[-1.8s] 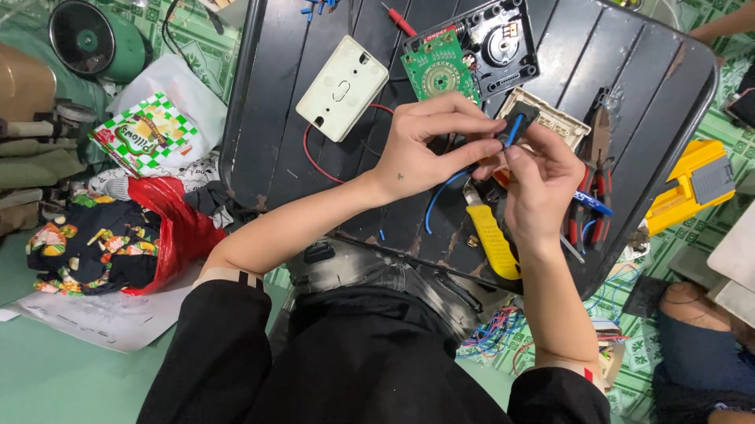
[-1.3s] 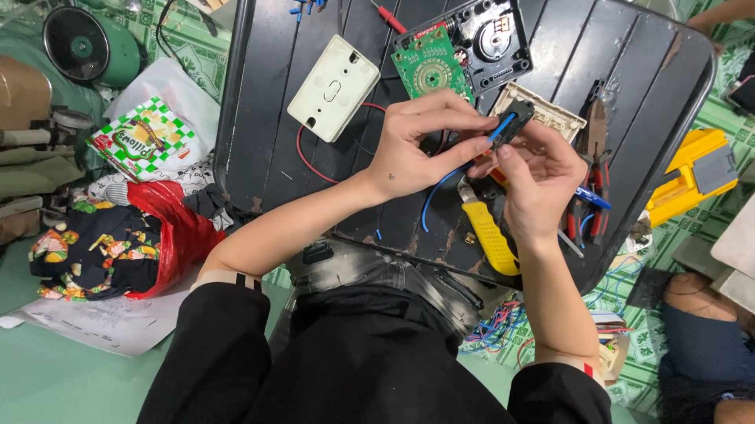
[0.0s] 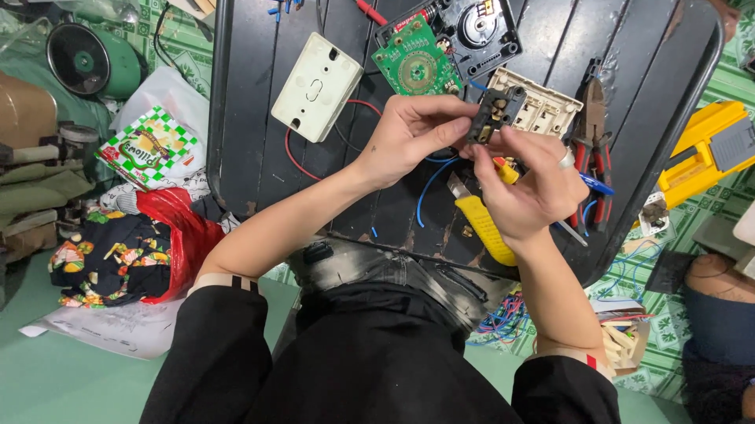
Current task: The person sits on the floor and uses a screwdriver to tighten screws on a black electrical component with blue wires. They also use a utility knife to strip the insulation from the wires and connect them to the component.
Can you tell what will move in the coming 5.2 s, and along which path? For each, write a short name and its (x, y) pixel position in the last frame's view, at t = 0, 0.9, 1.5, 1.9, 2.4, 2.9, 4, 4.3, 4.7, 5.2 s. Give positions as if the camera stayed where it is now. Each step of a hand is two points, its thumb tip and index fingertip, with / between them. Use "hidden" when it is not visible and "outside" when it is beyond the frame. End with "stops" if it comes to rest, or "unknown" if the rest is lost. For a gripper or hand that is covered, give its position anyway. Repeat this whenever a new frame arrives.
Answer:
black switch module with blue lead: (495, 114) (503, 128) (328, 161) (335, 194) (340, 203) (381, 210) (425, 234) (433, 239) (438, 236) (430, 263)
red and yellow screwdriver: (506, 172) (494, 166) (487, 162) (500, 171) stops
small brass terminal: (467, 231) (467, 231) (467, 231) (467, 231) (443, 235) (408, 242) (427, 235) hidden hidden hidden
left hand: (466, 122)/(480, 110) (482, 145)/(486, 132) (327, 168)/(340, 144) (334, 206)/(341, 178) (337, 216)/(356, 194) (380, 222)/(381, 198) (415, 236)/(419, 220) (425, 244)/(429, 226) (421, 233)/(426, 219) (427, 276)/(434, 239)
right hand: (479, 139)/(503, 125) (475, 146)/(477, 131) (497, 186)/(505, 171) (511, 225)/(516, 210) (474, 232)/(475, 234) (410, 254)/(420, 253) (434, 254)/(450, 245) (445, 266)/(447, 261) (442, 277)/(455, 272) (423, 276)/(445, 274)

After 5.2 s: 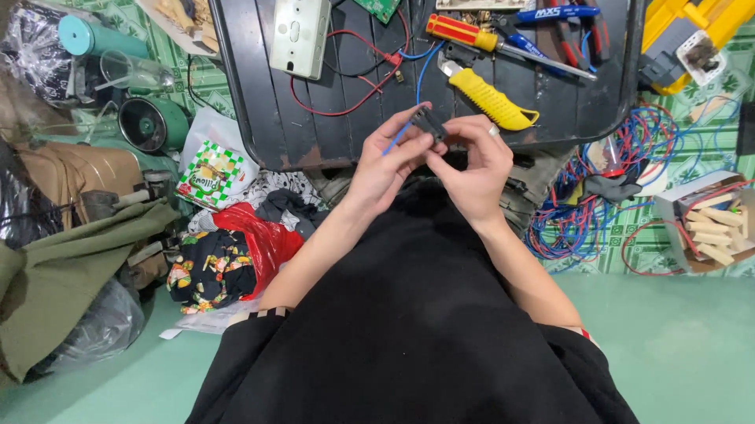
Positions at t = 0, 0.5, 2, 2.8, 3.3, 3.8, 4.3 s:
black switch module with blue lead: (429, 125) (438, 136) (315, 113) (304, 112) (343, 56) outside outside
left hand: (431, 138)/(430, 109) (404, 170)/(424, 113) (317, 120)/(319, 109) (305, 119)/(306, 103) (351, 65)/(342, 38) outside outside
right hand: (426, 137)/(442, 125) (435, 141)/(453, 137) (439, 109)/(428, 107) (409, 91)/(409, 91) outside outside outside

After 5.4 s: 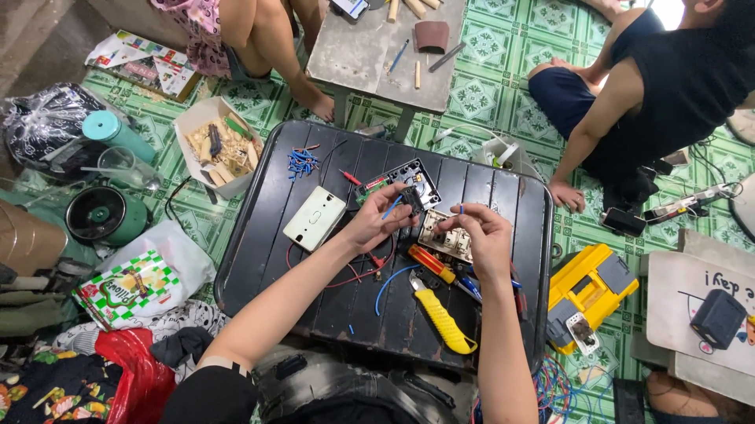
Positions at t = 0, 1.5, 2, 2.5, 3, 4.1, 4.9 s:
short blue wire: (458, 210) (437, 224) (427, 227) (422, 218) (422, 217) (423, 212) (434, 220)
left hand: (409, 207)/(412, 195) (411, 211)/(427, 197) (412, 216)/(415, 198) (415, 216)/(411, 195) (420, 216)/(413, 195) stops
right hand: (458, 218)/(450, 209) (438, 224)/(443, 221) (426, 229)/(432, 227) (425, 220)/(428, 221) (424, 218)/(425, 219) stops

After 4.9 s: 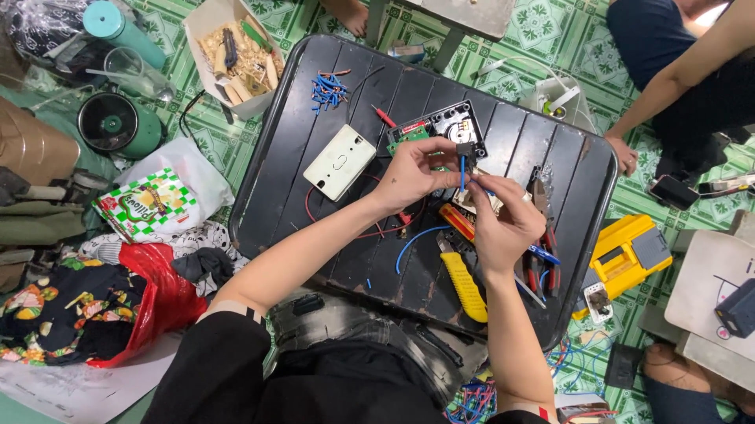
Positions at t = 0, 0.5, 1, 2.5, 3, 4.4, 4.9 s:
black switch module with blue lead: (466, 155) (461, 154) (440, 131) hidden hidden (459, 168) (458, 167)
red and yellow screwdriver: (460, 224) (460, 224) (460, 224) (549, 202) (536, 206) (448, 216) (486, 195)
short blue wire: (485, 188) (474, 187) (447, 156) (419, 171) (423, 175) (448, 201) (450, 205)
left hand: (468, 180)/(466, 152) (462, 176)/(462, 145) (435, 151)/(436, 133) (414, 164)/(409, 167) (419, 168)/(424, 173) (454, 184)/(470, 152) (452, 184)/(469, 157)
right hand: (468, 182)/(478, 180) (461, 189)/(482, 175) (540, 170)/(536, 176) (588, 220)/(579, 186) (525, 219)/(558, 256) (473, 180)/(474, 178) (481, 191)/(481, 184)

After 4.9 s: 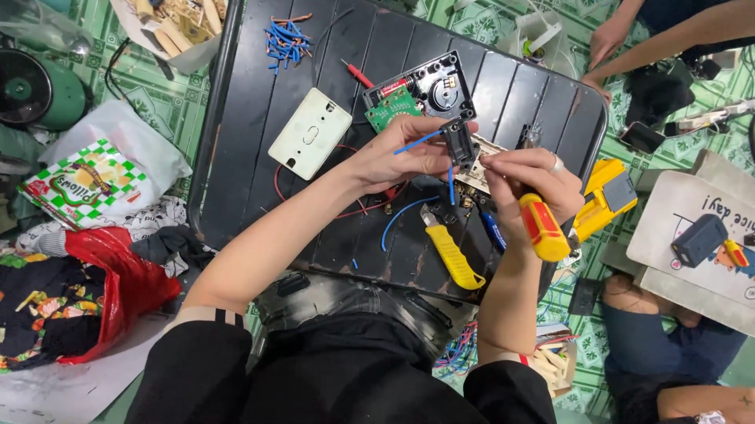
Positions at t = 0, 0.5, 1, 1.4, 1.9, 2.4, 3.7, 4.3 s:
red and yellow screwdriver: (540, 224) (545, 219) (512, 220) (501, 208) (491, 192) (492, 179) (485, 196) (480, 191)
short blue wire: (451, 185) (453, 191) (457, 190) (456, 192) (456, 192) (454, 197) (469, 171) (465, 169)
left hand: (453, 161)/(471, 129) (456, 171)/(472, 138) (455, 169)/(469, 136) (458, 170)/(468, 141) (454, 170)/(465, 144) (456, 176)/(468, 145) (456, 163)/(461, 137) (451, 161)/(457, 136)
right hand: (489, 173)/(490, 166) (480, 174)/(494, 158) (473, 171)/(476, 169) (469, 169)/(469, 164) (470, 170)/(470, 163) (471, 175)/(470, 170) (463, 168)/(470, 165) (467, 165)/(473, 161)

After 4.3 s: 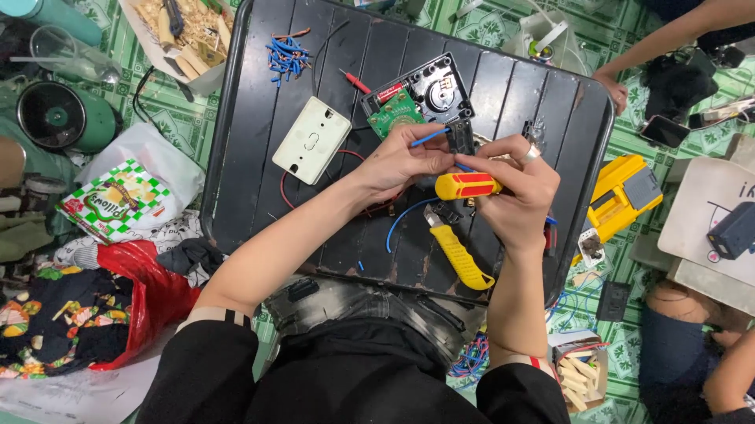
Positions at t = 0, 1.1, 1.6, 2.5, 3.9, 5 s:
black switch module with blue lead: (460, 138) (450, 139) (441, 123) (401, 110) (347, 58) (324, 38)
red and yellow screwdriver: (470, 185) (629, 230) (656, 196) (441, 136) (413, 116) (394, 109)
short blue wire: (462, 167) (441, 167) (437, 149) (396, 145) (333, 81) hidden
left hand: (447, 160)/(453, 136) (438, 157)/(451, 138) (437, 147)/(457, 115) (397, 139)/(422, 88) (346, 85)/(361, 42) (330, 63)/(337, 24)
right hand: (458, 161)/(462, 156) (647, 254)/(621, 207) (661, 192)/(644, 172) (435, 161)/(447, 120) (617, 166)/(592, 160) (468, 197)/(469, 196)

